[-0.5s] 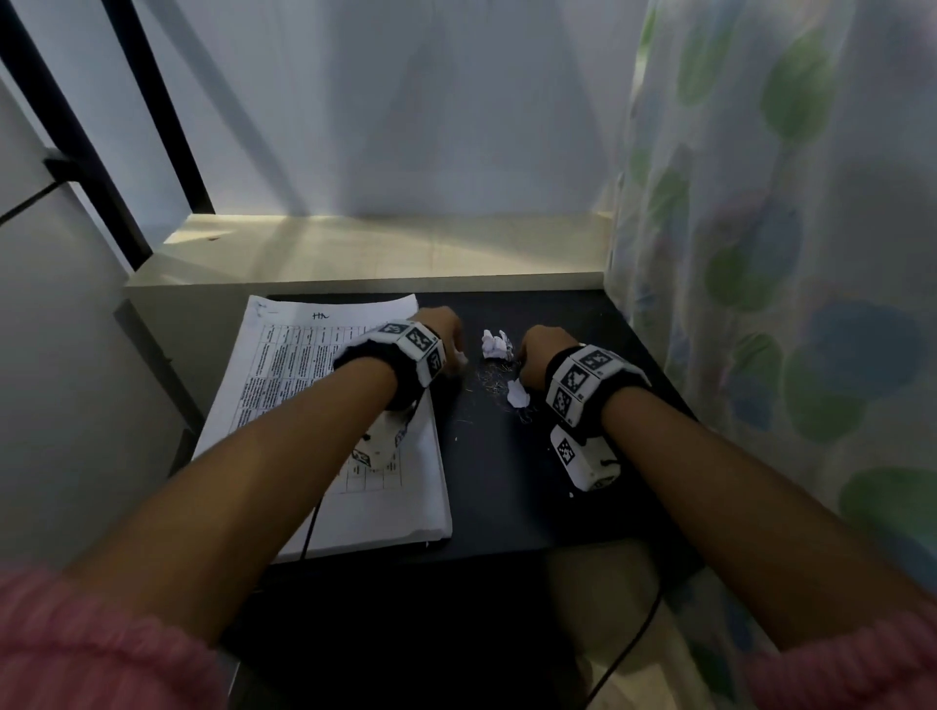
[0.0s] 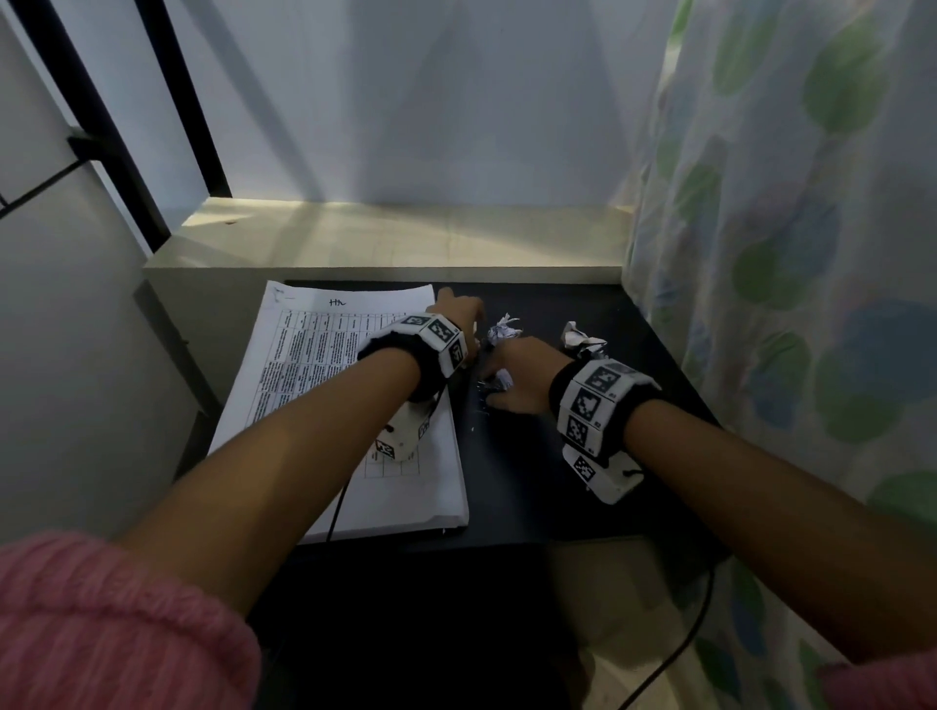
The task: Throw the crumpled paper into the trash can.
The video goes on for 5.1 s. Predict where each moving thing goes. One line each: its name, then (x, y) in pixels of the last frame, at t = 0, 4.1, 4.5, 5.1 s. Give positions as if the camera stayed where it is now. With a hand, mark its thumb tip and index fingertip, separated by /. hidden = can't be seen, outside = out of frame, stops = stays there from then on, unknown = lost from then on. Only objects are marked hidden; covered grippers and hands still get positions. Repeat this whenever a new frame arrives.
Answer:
bunch of small metal staples: (485, 389) (546, 432) (549, 442) (525, 441)
left hand: (471, 355)/(477, 322) (502, 389)/(503, 381) (488, 428)/(489, 398) (497, 390)/(479, 364)
right hand: (489, 395)/(485, 390) (553, 416)/(541, 413) (560, 443)/(544, 412) (525, 433)/(507, 416)

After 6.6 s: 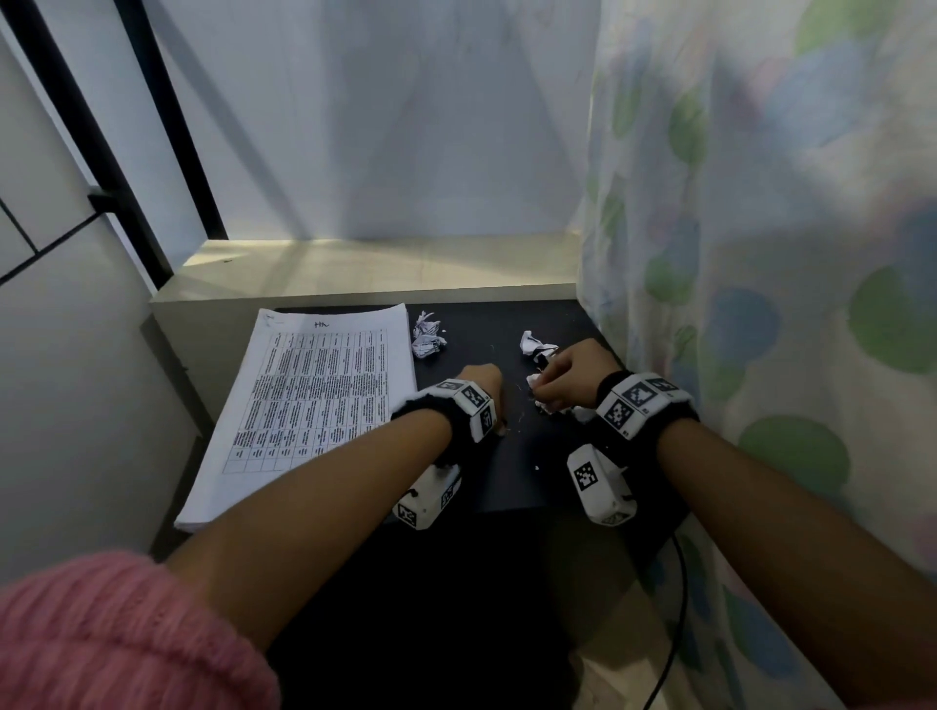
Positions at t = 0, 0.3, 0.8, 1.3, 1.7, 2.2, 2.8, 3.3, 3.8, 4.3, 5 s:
left hand: (510, 425)/(498, 405) (503, 417)/(492, 408) (494, 409)/(486, 399) (506, 408)/(501, 397) (483, 389)/(466, 389) (246, 425)/(241, 436) (76, 617)/(83, 627) (134, 652)/(132, 658) (136, 664)/(143, 654) (96, 649)/(104, 648) (170, 448)/(181, 418)
right hand: (535, 399)/(537, 396) (545, 402)/(547, 398) (540, 410)/(540, 407) (546, 420)/(546, 416) (536, 417)/(533, 412) (336, 443)/(341, 444) (64, 632)/(80, 609) (156, 631)/(168, 624) (177, 626)/(175, 630) (152, 609)/(127, 611) (216, 461)/(203, 428)

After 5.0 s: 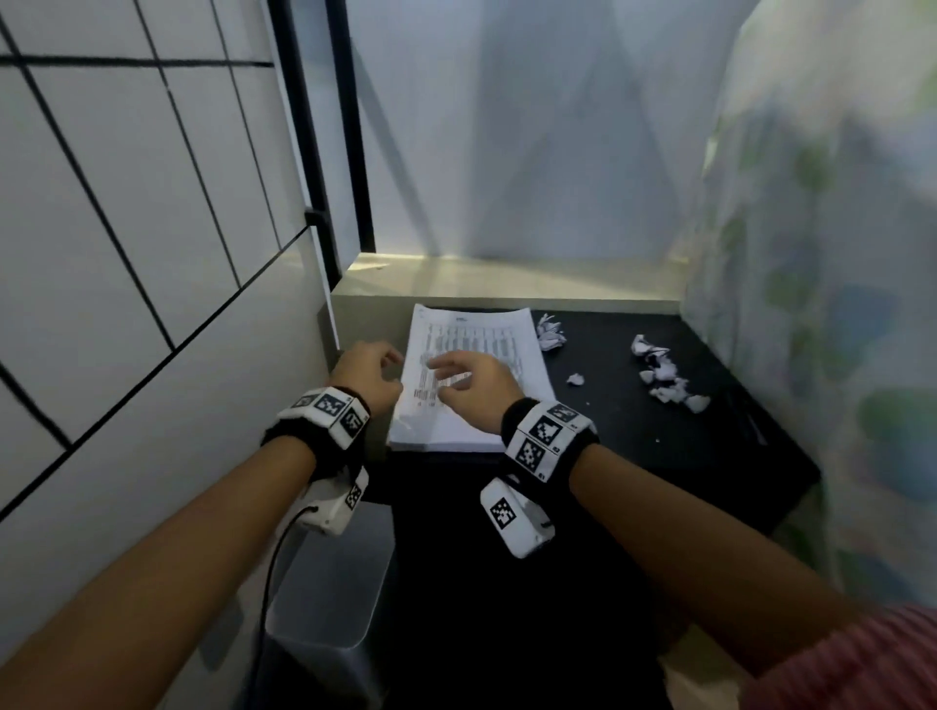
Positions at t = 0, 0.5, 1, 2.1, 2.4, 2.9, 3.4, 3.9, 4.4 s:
bunch of crumpled paper scraps: (676, 395) (676, 395) (676, 395) (676, 395) (676, 395) (676, 395) (676, 395) (661, 378) (650, 372)
left hand: (397, 384)/(399, 366) (558, 363)/(563, 359) (576, 386)/(580, 376) (609, 398)/(603, 388) (606, 412)/(605, 404) (612, 408)/(614, 400) (613, 414)/(609, 404) (618, 427)/(612, 409) (616, 423)/(618, 410)
right hand: (441, 390)/(427, 369) (635, 382)/(620, 374) (607, 352)/(612, 356) (630, 392)/(628, 391) (652, 400)/(640, 410) (656, 413)/(648, 407) (639, 413)/(640, 411) (669, 399)/(670, 377) (652, 387)/(648, 363)

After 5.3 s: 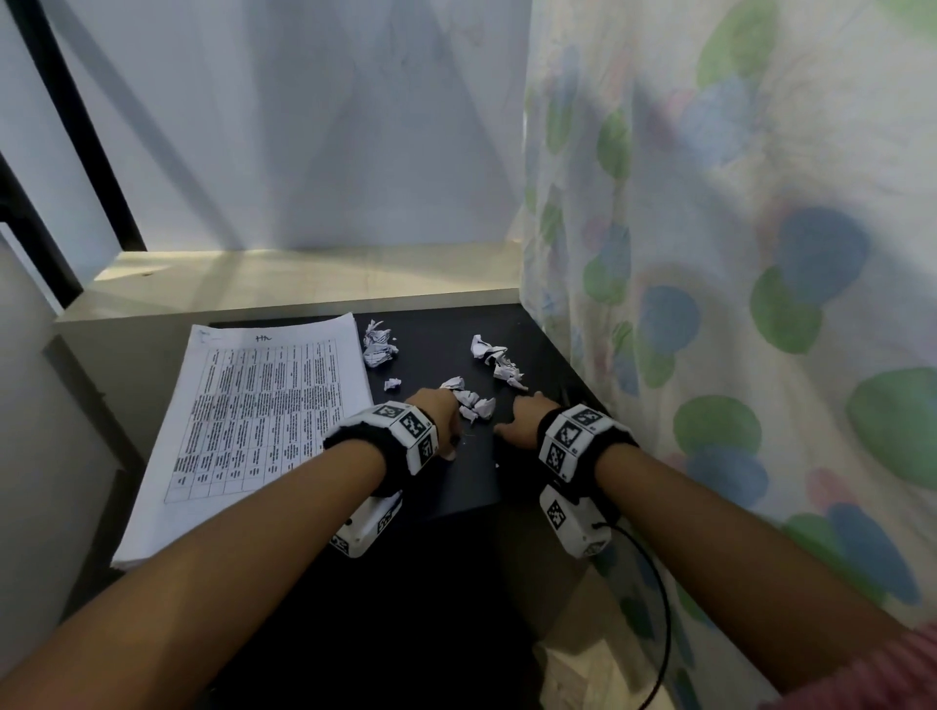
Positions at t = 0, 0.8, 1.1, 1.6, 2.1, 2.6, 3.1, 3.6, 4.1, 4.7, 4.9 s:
left hand: (451, 452)/(453, 431) (447, 426)/(436, 397) (459, 428)/(444, 414) (430, 417)/(423, 409) (431, 426)/(426, 415) (463, 444)/(458, 423) (469, 446)/(461, 426) (478, 447)/(491, 434) (470, 445)/(479, 431) (475, 439)/(480, 415) (480, 434)/(492, 396)
right hand: (493, 422)/(520, 412) (480, 428)/(469, 418) (469, 443)/(459, 422) (457, 433)/(450, 426) (459, 451)/(457, 432) (498, 434)/(493, 425) (504, 434)/(503, 426) (506, 436)/(503, 429) (512, 430)/(511, 424) (508, 435)/(505, 429) (506, 434)/(504, 431)

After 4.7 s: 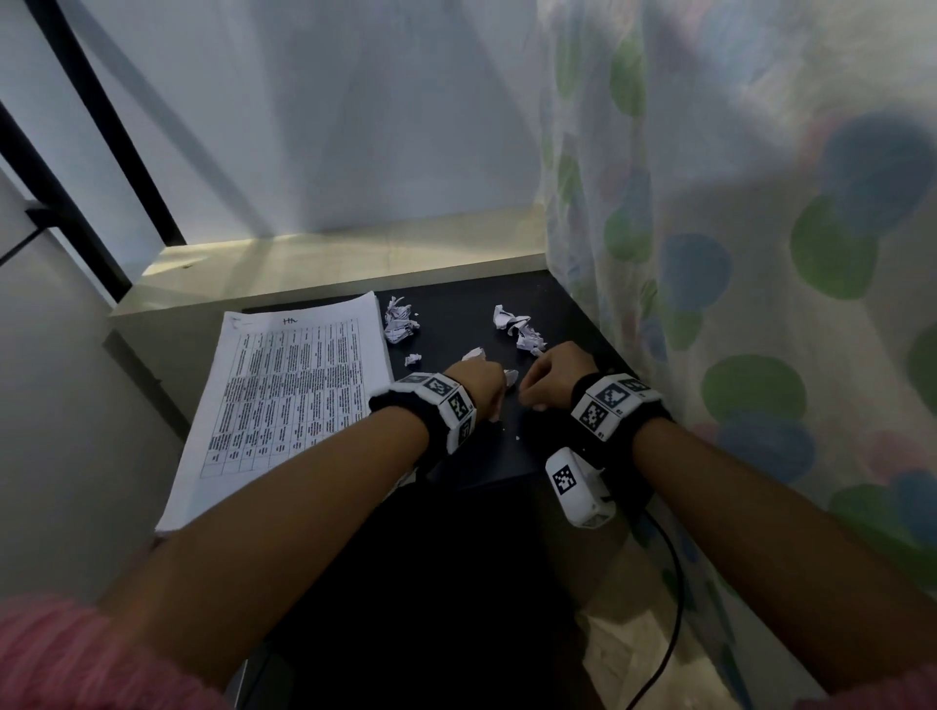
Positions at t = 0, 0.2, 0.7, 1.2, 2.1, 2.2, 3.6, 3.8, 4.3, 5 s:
bunch of crumpled paper scraps: (495, 369) (495, 369) (495, 369) (495, 369) (495, 369) (495, 369) (495, 369) (495, 369) (481, 365) (533, 305)
left hand: (494, 411)/(501, 387) (500, 405)/(512, 367) (437, 373)/(420, 382) (177, 458)/(175, 474) (129, 654)/(133, 657) (138, 655)/(140, 655) (88, 522)/(96, 489) (179, 452)/(183, 429) (384, 380)/(371, 340) (431, 361)/(412, 298)
right hand: (528, 406)/(524, 400) (526, 405)/(522, 402) (520, 406)/(518, 402) (259, 475)/(252, 473) (152, 632)/(142, 637) (164, 636)/(161, 630) (147, 541)/(132, 509) (324, 441)/(312, 424) (467, 398)/(468, 338) (517, 301)/(530, 305)

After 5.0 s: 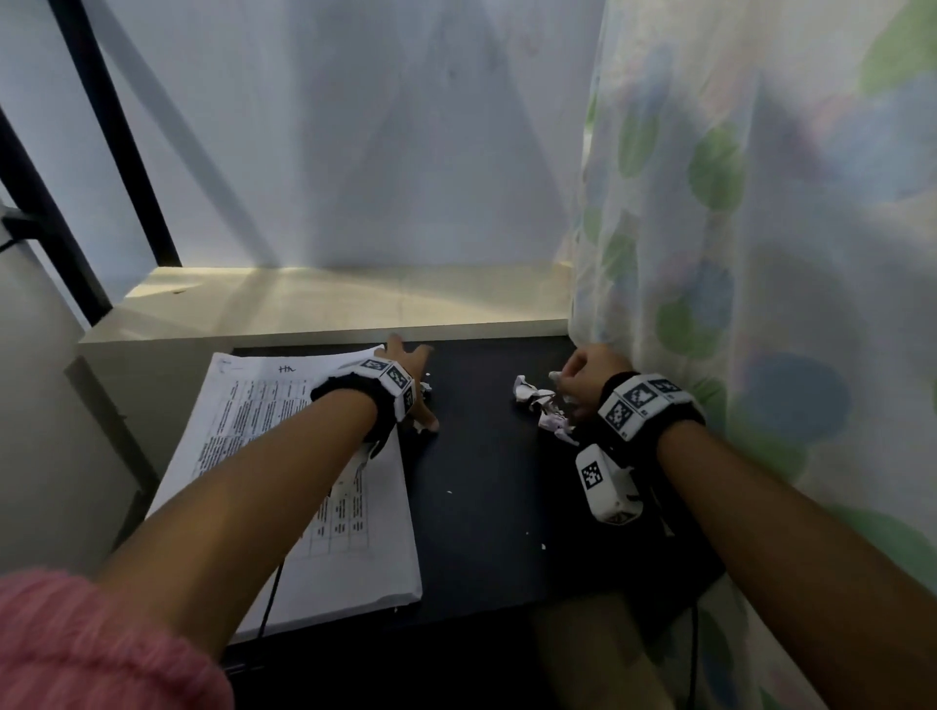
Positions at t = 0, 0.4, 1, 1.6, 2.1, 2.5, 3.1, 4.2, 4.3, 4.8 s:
spiky crumpled paper ball: (425, 386) (437, 384) (473, 466) (323, 455) (1, 631) outside hidden hidden hidden hidden
long crumpled paper wad: (543, 407) (527, 396) (519, 425) (517, 437) (71, 624) outside hidden hidden hidden hidden
bunch of crumpled paper scraps: (556, 378) (535, 365) (516, 415) (516, 398) (116, 554) (32, 691) hidden hidden hidden hidden
left hand: (443, 434)/(427, 358) (459, 404)/(435, 372) (459, 475)/(478, 451) (322, 477)/(334, 452) outside/(1, 629) outside outside (218, 511)/(222, 500) (293, 492)/(299, 478) (437, 502)/(429, 460)
right hand: (544, 376)/(560, 384) (517, 386)/(534, 366) (516, 425)/(519, 410) (498, 437)/(502, 429) (20, 655)/(66, 581) outside outside (417, 501)/(372, 501) (471, 484)/(438, 475) (519, 435)/(503, 411)

